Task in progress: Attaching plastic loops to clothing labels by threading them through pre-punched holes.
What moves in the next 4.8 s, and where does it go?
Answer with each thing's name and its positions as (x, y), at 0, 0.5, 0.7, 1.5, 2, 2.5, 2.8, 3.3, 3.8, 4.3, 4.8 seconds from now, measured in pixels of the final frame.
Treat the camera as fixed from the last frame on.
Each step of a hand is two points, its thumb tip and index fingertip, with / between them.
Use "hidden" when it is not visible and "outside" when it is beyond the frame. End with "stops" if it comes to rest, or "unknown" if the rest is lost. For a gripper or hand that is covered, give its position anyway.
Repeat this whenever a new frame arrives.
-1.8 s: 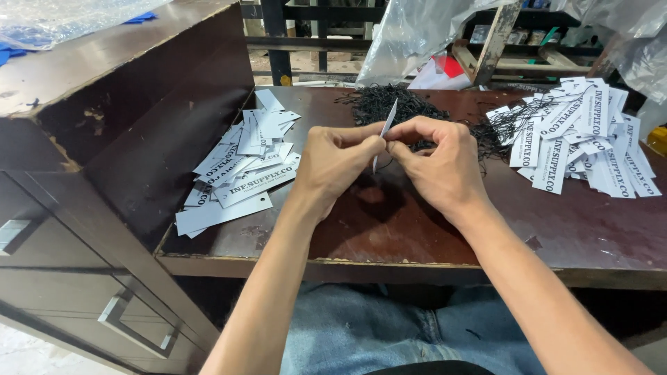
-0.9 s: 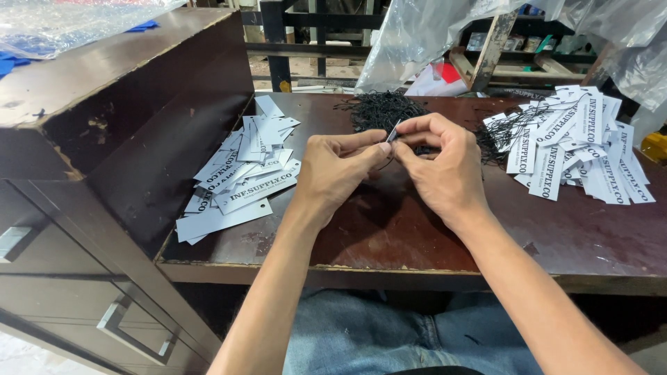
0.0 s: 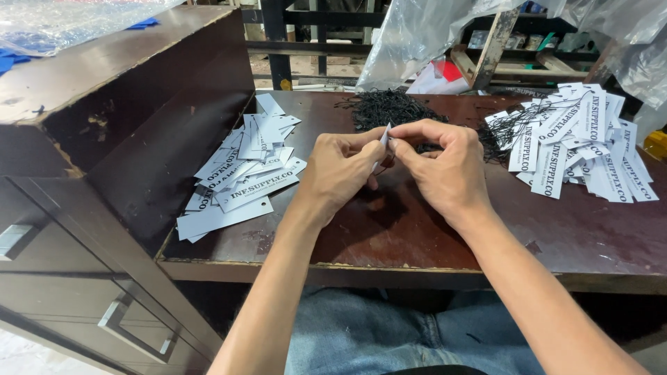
white printed clothing label: (382, 143) (379, 156) (383, 148) (375, 167) (377, 176) (371, 151) (360, 144) (361, 140) (372, 136) (387, 130) (405, 124)
black plastic string loop: (386, 161) (387, 161) (386, 162) hidden hidden (340, 169) (336, 170) (336, 166) (335, 133) (330, 106) (337, 104)
left hand: (388, 149)/(394, 129) (389, 154)/(391, 131) (396, 148)/(396, 131) (382, 139)/(387, 127) (379, 146)/(383, 141) (351, 126)/(350, 119) (338, 124)/(338, 117) (331, 122)/(333, 116) (318, 117)/(318, 112) (301, 114)/(299, 110) (296, 116)/(295, 108)
right hand: (388, 145)/(387, 134) (393, 140)/(396, 128) (396, 140)/(398, 130) (389, 141)/(394, 124) (382, 139)/(391, 126) (374, 138)/(378, 153) (372, 162)/(371, 158) (376, 157)/(372, 155) (387, 152)/(383, 150) (397, 147)/(394, 144) (412, 139)/(410, 138)

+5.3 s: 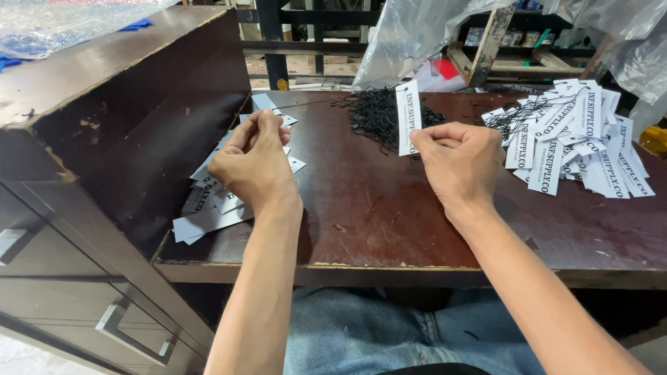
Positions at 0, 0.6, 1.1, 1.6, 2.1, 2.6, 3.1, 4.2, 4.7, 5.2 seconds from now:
white printed clothing label: (410, 118) (471, 97) (578, 109) (567, 116) stops
black plastic string loop: hidden hidden hidden hidden hidden hidden (358, 154) (328, 118) (311, 116) (340, 134)
left hand: (274, 114)/(273, 110) (330, 119)/(331, 120) (330, 123)/(337, 127) (347, 138)/(350, 135) (350, 141)/(352, 136) (354, 134)/(368, 155) (352, 140)/(364, 146) (286, 126)/(307, 137) (270, 118)/(278, 117) (276, 115)/(290, 117)
right hand: (419, 137)/(417, 133) (477, 121)/(479, 110) (573, 122)/(579, 122) (434, 138)/(436, 136) (382, 152)/(382, 151) (360, 147)/(364, 150) (361, 153)/(369, 145) (381, 157)/(409, 129) (392, 154)/(397, 128) (384, 156)/(398, 140)

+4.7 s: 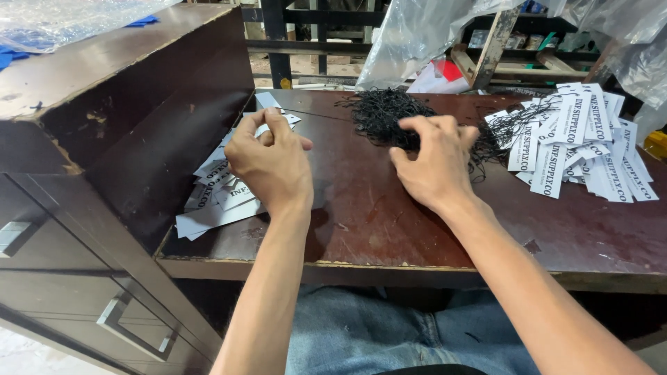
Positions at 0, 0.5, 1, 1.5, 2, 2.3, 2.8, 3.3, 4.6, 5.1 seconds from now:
black plastic string loop: (316, 115) (344, 133) (371, 150) (373, 151) (386, 137) (366, 145) (379, 170) (357, 164) stops
left hand: (274, 115)/(283, 115) (281, 113)/(294, 115) (367, 137)/(377, 140) (367, 134)/(375, 139) (367, 135)/(372, 141) (366, 135)/(365, 147) (376, 135)/(373, 146) (285, 142)/(275, 139) (260, 135)/(264, 141) (302, 134)/(314, 120)
right hand: (395, 153)/(400, 128) (387, 156)/(402, 140) (374, 160)/(360, 131) (369, 151)/(369, 150) (400, 134)/(403, 134) (375, 156)/(371, 132) (375, 148)/(370, 145) (373, 153)/(377, 146) (375, 153)/(379, 146) (376, 144)/(376, 143)

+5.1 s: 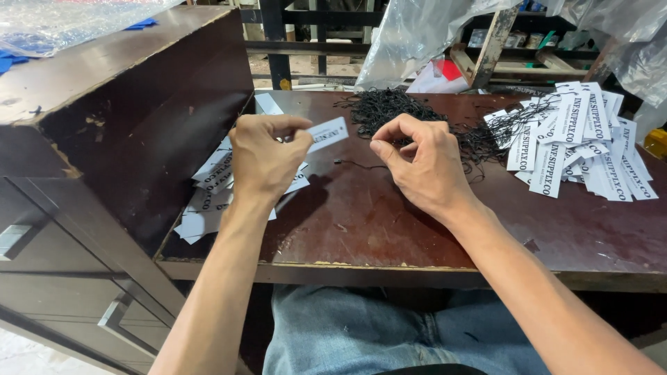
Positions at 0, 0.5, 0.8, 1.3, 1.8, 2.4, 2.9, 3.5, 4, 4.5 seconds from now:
white printed clothing label: (317, 136) (350, 149) (369, 157) (369, 145) (384, 129) (384, 130) (378, 138) (390, 170) (397, 168) (374, 143)
black plastic string loop: (360, 165) (365, 168) (382, 168) (391, 166) (390, 167) (389, 166) (388, 166) (373, 166) (368, 165) (345, 159)
left hand: (301, 135)/(313, 121) (329, 144)/(348, 133) (362, 154)/(370, 142) (386, 150)/(380, 127) (381, 137)/(377, 124) (385, 136)/(383, 122) (366, 138)/(380, 130) (376, 138)/(384, 131) (377, 139)/(377, 134) (339, 127)/(343, 121)
right hand: (375, 145)/(375, 143) (381, 138)/(383, 139) (386, 140)/(386, 138) (392, 128)/(390, 127) (387, 131)/(382, 132) (382, 135)/(378, 135) (380, 134)/(377, 137) (378, 133)/(368, 139) (380, 133)/(372, 138) (394, 117)/(385, 141)

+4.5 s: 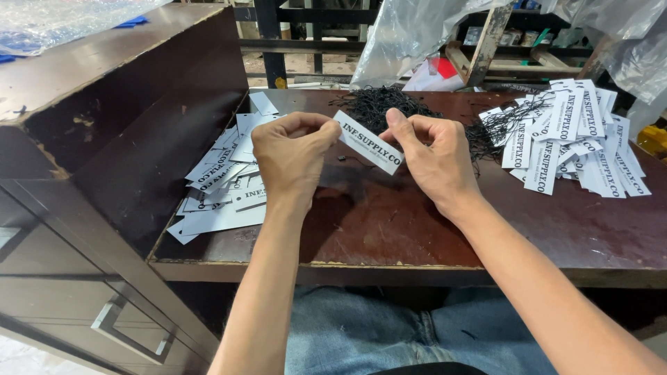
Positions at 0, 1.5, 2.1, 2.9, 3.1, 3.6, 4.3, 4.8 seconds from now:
white printed clothing label: (368, 142) (372, 134) (402, 118) (591, 115) stops
black plastic string loop: (340, 158) (284, 110) (349, 102) hidden hidden hidden hidden hidden
left hand: (333, 126)/(337, 120) (279, 109)/(280, 114) (324, 112)/(324, 109) (332, 104)/(337, 117) (336, 118)/(350, 136) (334, 131)/(341, 140) (347, 128)/(357, 142) (363, 137)/(372, 135)
right hand: (388, 115)/(380, 139) (388, 145)/(384, 141) (417, 127)/(417, 127) (609, 124)/(616, 122) (581, 112)/(588, 112) (438, 140)/(444, 129) (374, 138)/(371, 125) (350, 154)/(374, 131)

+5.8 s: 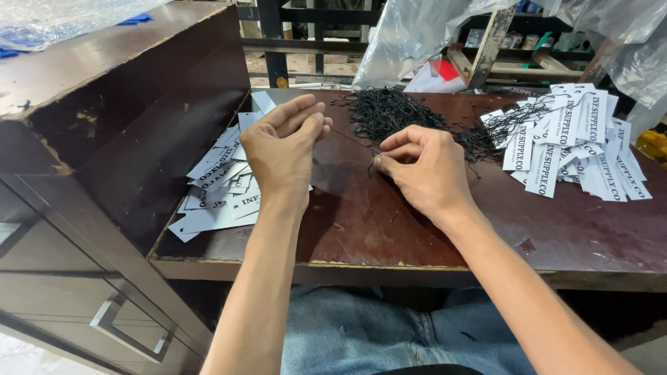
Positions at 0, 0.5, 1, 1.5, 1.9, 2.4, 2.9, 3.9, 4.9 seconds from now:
black plastic string loop: (347, 140) (325, 164) (323, 170) (327, 170) (329, 171) (344, 160) (343, 174) (361, 165) (353, 154)
black plastic string loop: (372, 167) (360, 163) (366, 165) (400, 162) hidden hidden hidden hidden hidden
left hand: (321, 116)/(314, 98) (308, 124)/(297, 94) (303, 126)/(298, 101) (308, 129)/(308, 103) (311, 129)/(313, 104) (346, 131)/(353, 108) (341, 123)/(347, 96) (334, 134)/(334, 111) (270, 134)/(265, 116)
right hand: (380, 161)/(380, 150) (391, 163)/(381, 150) (384, 160)/(387, 164) (401, 143)/(400, 147) (343, 171)/(342, 168) (338, 154)/(343, 135) (342, 160)/(328, 157) (373, 147)/(354, 136) (364, 158)/(371, 148)

